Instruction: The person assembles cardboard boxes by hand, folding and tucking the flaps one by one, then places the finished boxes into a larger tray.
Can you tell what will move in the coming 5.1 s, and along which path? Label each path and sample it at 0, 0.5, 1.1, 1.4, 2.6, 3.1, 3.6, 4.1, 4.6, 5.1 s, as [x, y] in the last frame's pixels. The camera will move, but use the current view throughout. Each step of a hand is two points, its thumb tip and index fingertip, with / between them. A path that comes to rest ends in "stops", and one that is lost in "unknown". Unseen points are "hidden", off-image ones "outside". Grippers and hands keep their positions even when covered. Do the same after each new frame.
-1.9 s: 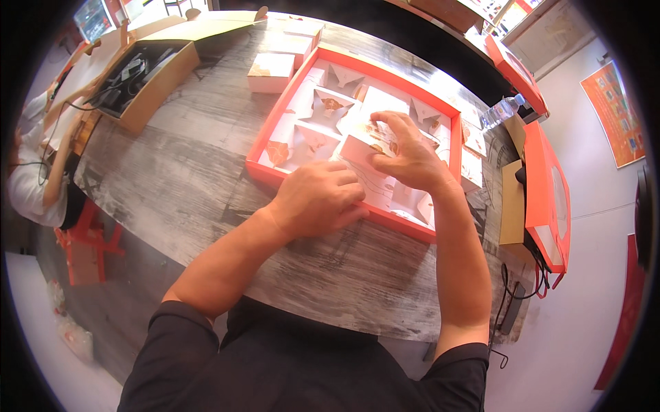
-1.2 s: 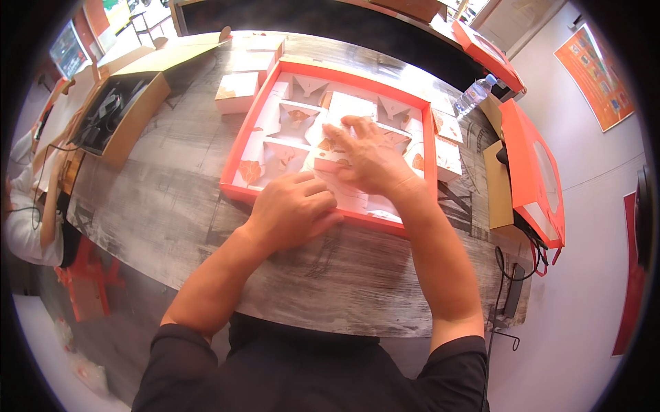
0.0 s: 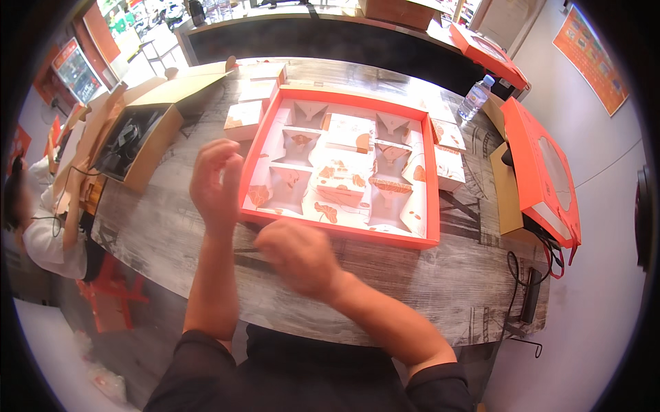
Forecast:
small white box with orange semicircle print: [268, 74] [268, 74] [268, 74] [268, 78] [295, 91] [311, 113] [313, 108] stops
small white box with orange lotus leaf print: [257, 94] [256, 94] [262, 109] [267, 101] stops
small white box with orange floral print: [243, 119] [243, 119] [248, 139] [261, 114] stops
left hand: [246, 161]/[237, 145] [260, 99]/[257, 82] [244, 128]/[248, 107] [253, 88]/[265, 62] [274, 112]/[298, 71] [293, 128]/[315, 97] [297, 127]/[315, 96] [306, 136]/[319, 99] [306, 140]/[320, 115] [289, 125]/[306, 94]
right hand: [265, 248]/[266, 242] [236, 300]/[235, 289] [236, 297]/[231, 285] [235, 300]/[231, 288] [237, 297]/[234, 285] stops

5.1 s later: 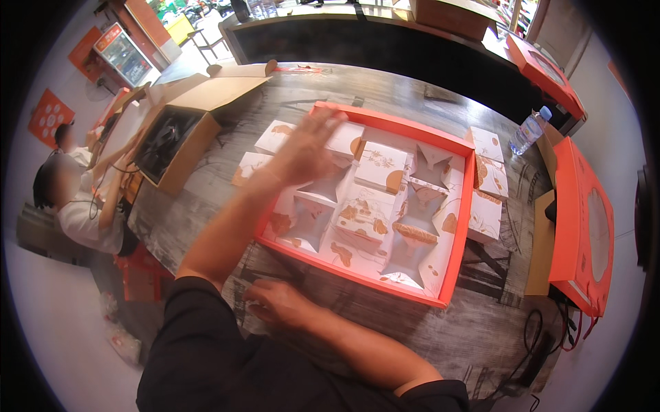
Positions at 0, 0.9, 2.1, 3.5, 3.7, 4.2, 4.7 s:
small white box with orange lotus leaf print: [276, 138] [283, 138] [330, 176] [326, 175] stops
left hand: [321, 147]/[340, 115] [272, 152]/[297, 120] [308, 192]/[332, 160] [318, 205]/[336, 168] [259, 180]/[279, 134] [247, 204]/[256, 155] [240, 207]/[242, 157]

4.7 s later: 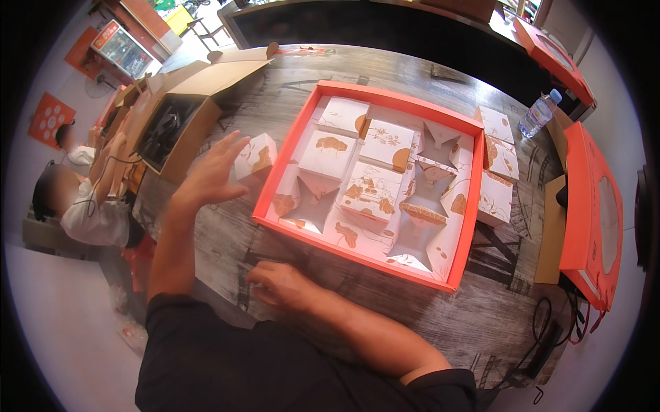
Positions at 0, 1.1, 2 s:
small white box with orange floral print: [255, 159] [315, 200] [315, 204]
left hand: [243, 190]/[244, 139] [285, 212]/[299, 190] [294, 224]/[309, 194]

